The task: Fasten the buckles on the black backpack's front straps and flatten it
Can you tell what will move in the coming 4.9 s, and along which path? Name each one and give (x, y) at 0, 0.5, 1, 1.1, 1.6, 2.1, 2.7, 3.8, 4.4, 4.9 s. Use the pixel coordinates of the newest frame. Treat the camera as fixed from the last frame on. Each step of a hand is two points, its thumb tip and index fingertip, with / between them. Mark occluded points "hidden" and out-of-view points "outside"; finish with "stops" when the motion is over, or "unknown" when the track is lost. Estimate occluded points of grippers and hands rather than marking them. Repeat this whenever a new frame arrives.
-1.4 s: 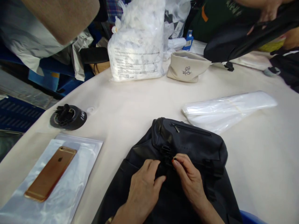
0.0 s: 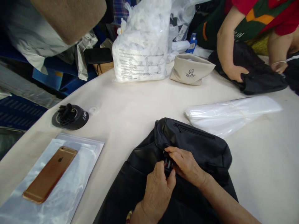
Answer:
black backpack: (175, 180) (175, 181) (174, 180) (175, 180) (177, 179) (176, 179) (176, 177) (175, 184) (176, 189) (176, 195)
left hand: (170, 169)/(168, 166) (169, 169)/(167, 169) (166, 164)/(165, 165) (167, 165)/(166, 165) (171, 166)/(169, 166) (170, 164)/(168, 168) (169, 164)/(169, 169) (169, 156)/(170, 155) (156, 173)/(156, 169) (160, 172)/(161, 172)
right hand: (171, 160)/(168, 160) (169, 159)/(167, 160) (175, 164)/(170, 159) (177, 161)/(173, 161) (173, 154)/(163, 155) (178, 159)/(166, 150) (172, 155)/(166, 159) (175, 154)/(173, 164) (170, 175)/(171, 172) (161, 186)/(165, 189)

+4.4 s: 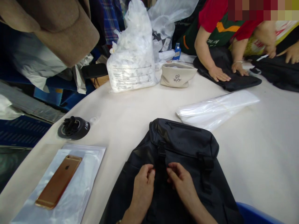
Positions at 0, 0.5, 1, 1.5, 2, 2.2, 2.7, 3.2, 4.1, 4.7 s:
black backpack: (172, 179) (172, 186) (173, 185) (175, 181) (173, 179) (173, 178) (171, 177) (171, 175) (170, 174) (170, 177)
left hand: (153, 168)/(154, 166) (157, 167)/(158, 167) (164, 165)/(159, 167) (162, 166)/(158, 168) (164, 165)/(163, 161) (163, 164)/(164, 161) (161, 167)/(163, 166) (158, 160)/(161, 161) (160, 155)/(159, 159) (162, 165)/(159, 164)
right hand: (166, 168)/(166, 166) (158, 179)/(163, 181) (158, 183)/(159, 184) (164, 178)/(163, 178) (167, 164)/(163, 161) (170, 160)/(169, 157) (162, 152)/(166, 157) (160, 148)/(166, 153) (161, 143)/(166, 149) (161, 143)/(168, 148)

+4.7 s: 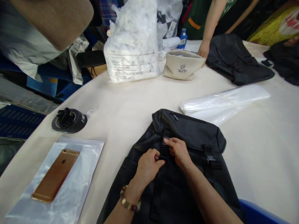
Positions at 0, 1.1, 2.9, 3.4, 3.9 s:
black backpack: (173, 174) (175, 176) (202, 128) (202, 128) (188, 166)
left hand: (163, 161)/(160, 160) (160, 169)/(158, 165) unknown

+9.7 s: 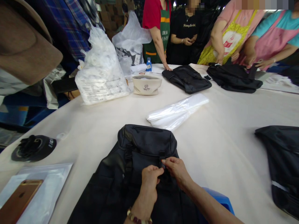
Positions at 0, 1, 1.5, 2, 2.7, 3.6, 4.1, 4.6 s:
black backpack: (141, 179) (141, 182) (142, 183) (141, 183) (142, 185) (143, 186) (141, 192) (142, 186)
left hand: (164, 168)/(160, 171) (167, 167)/(162, 162) (166, 175)/(164, 168) (169, 181)/(167, 180) (168, 187)/(164, 182) outside (125, 187)/(121, 184) (123, 193)/(121, 204)
right hand: (162, 160)/(167, 165) (164, 153)/(170, 157) (165, 150)/(171, 155) (165, 151)/(170, 155) (165, 151)/(170, 156) (165, 150)/(167, 155) (157, 168)/(156, 162) (128, 148)/(133, 154)

